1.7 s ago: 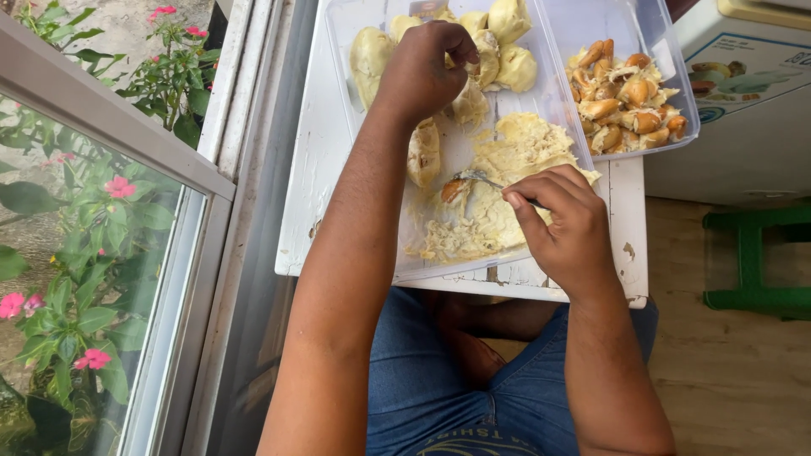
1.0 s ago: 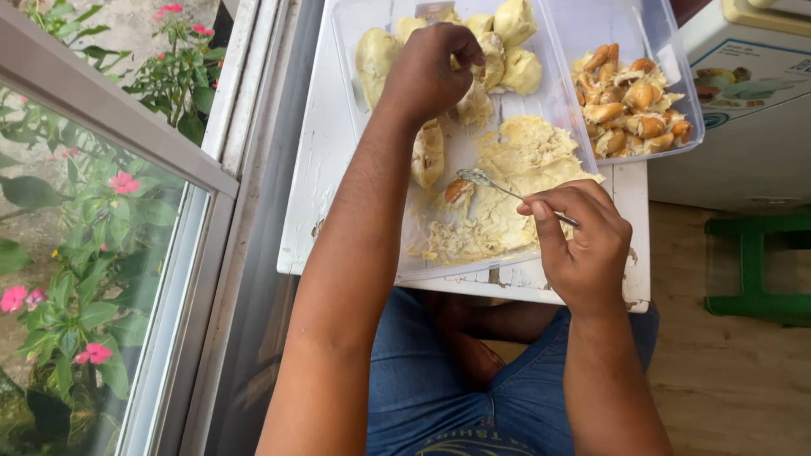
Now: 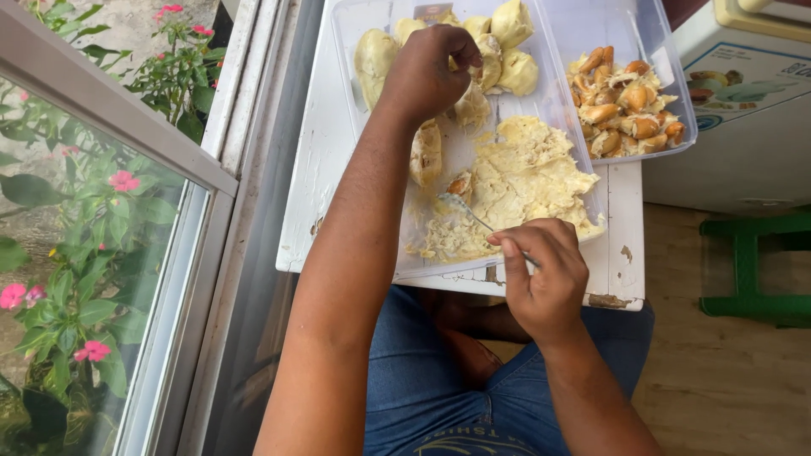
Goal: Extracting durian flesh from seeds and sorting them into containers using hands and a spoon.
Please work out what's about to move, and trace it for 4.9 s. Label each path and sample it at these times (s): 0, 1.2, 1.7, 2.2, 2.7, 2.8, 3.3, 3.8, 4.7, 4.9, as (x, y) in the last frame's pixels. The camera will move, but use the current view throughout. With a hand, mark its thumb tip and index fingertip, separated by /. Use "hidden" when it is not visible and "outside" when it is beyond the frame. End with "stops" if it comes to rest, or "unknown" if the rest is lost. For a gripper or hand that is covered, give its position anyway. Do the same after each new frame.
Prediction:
metal spoon: (484, 224) (492, 223) (473, 239) (468, 238) (471, 237) (479, 233) (472, 238) (463, 244) (481, 230) (471, 231)
right hand: (505, 240)/(496, 237) (515, 229)/(500, 236) (478, 253)/(481, 256) (473, 250)/(476, 251) (477, 252)/(481, 255) (484, 245)/(487, 250) (478, 251)/(480, 252) (469, 263)/(470, 263) (487, 246)/(487, 249) (479, 245)/(478, 249)

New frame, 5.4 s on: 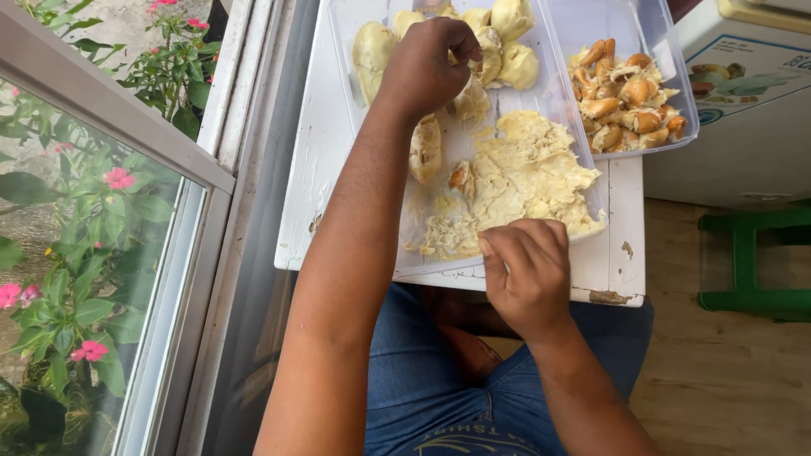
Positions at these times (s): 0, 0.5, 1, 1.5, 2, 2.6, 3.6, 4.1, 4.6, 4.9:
metal spoon: (475, 224) (495, 208) (492, 208) (488, 218) (483, 227) (485, 225) (501, 214) (516, 224) (503, 229) (521, 208)
right hand: (481, 239)/(484, 242) (525, 216)/(507, 221) (515, 203)/(506, 211) (501, 229)/(497, 231) (495, 243)/(494, 239) (511, 228)/(498, 235) (526, 199)/(515, 211) (540, 215)/(526, 226) (519, 239)/(509, 239) (544, 225)/(534, 219)

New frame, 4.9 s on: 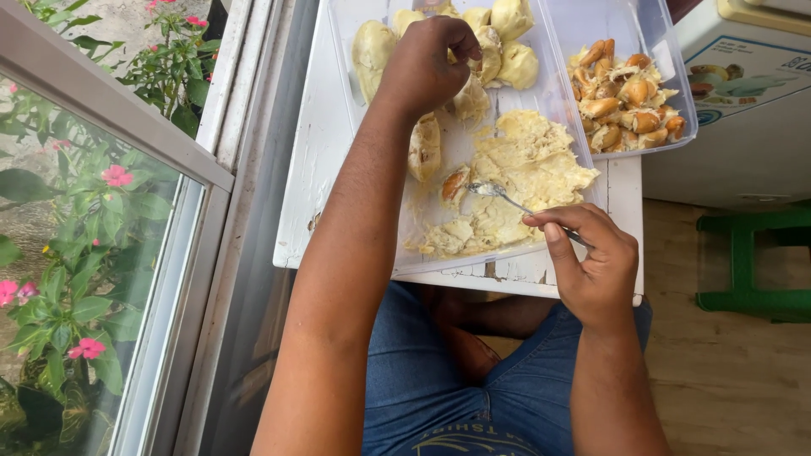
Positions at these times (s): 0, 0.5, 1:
left hand: (452, 64)/(477, 61) (457, 67)/(476, 62) (465, 87)/(481, 75)

